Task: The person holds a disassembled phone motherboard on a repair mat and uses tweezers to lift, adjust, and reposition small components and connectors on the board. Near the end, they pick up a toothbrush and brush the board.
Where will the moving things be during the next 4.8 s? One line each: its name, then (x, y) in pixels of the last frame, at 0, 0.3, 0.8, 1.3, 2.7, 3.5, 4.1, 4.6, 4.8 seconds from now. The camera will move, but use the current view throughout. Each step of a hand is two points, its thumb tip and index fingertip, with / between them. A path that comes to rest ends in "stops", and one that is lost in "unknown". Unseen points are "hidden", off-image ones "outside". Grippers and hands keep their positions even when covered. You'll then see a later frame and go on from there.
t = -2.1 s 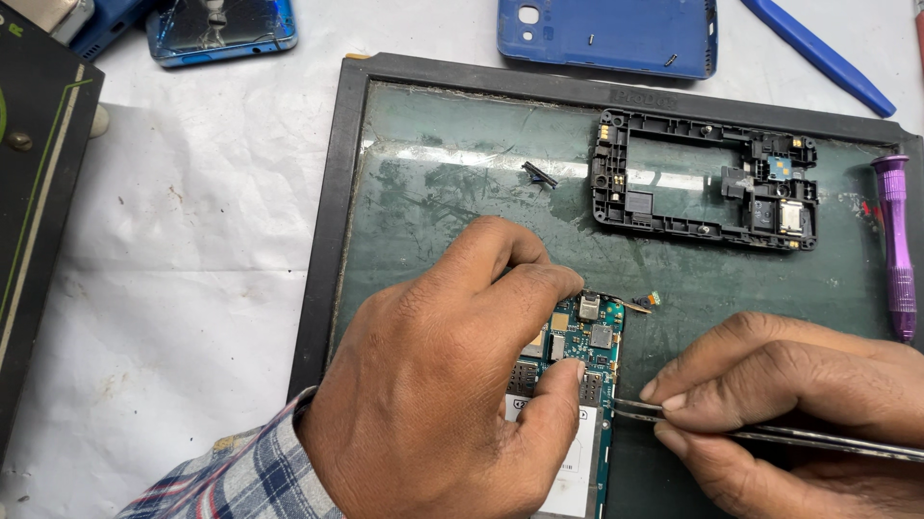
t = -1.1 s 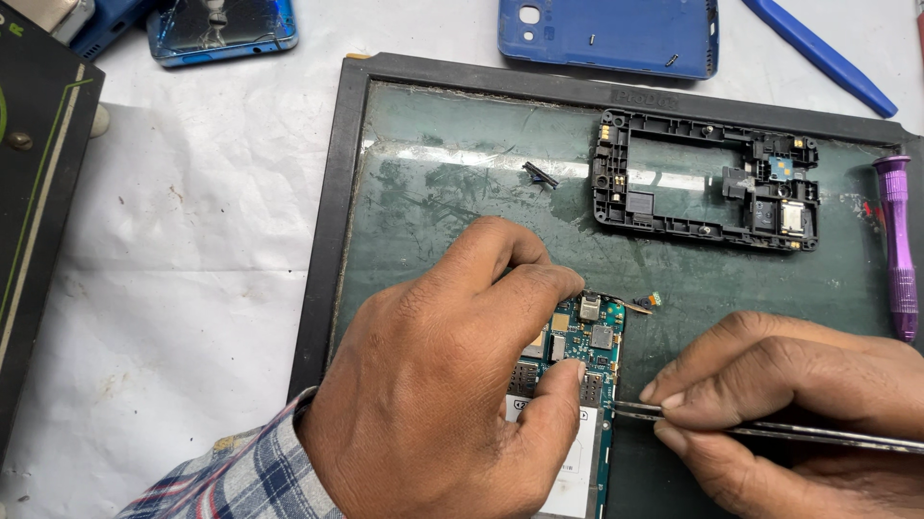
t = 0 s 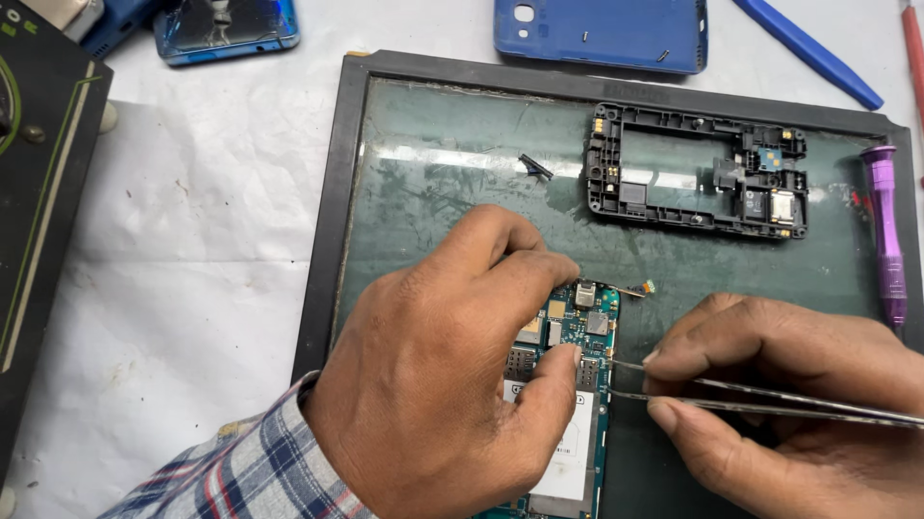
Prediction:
curved metal tweezers: (783, 404) (771, 405) (792, 407) (776, 401) (750, 409) (763, 402) stops
left hand: (563, 358)/(561, 279) (543, 375)/(547, 294) (529, 375)/(540, 297) (500, 320)/(537, 270) (503, 312)/(537, 266) (522, 313)/(552, 262) stops
right hand: (667, 411)/(662, 378) (659, 413)/(646, 371) (663, 404)/(671, 369) (651, 394)/(651, 371) (637, 404)/(635, 384) (649, 401)/(651, 375) stops

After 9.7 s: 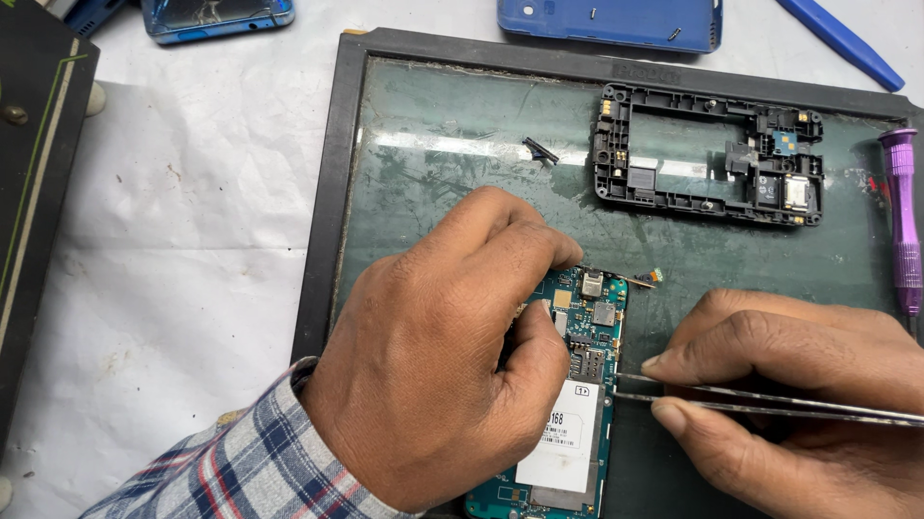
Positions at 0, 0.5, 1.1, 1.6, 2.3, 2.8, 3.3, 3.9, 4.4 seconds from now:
curved metal tweezers: (788, 405) (777, 400) (769, 399) (771, 408) (909, 372) outside outside (785, 336) (777, 339)
left hand: (529, 317)/(557, 260) (488, 356)/(509, 284) (479, 363)/(506, 280) (493, 377)/(507, 281) unknown
right hand: (663, 410)/(661, 379) (648, 436)/(649, 394) (625, 442)/(632, 395) (624, 442)/(630, 409) outside unknown

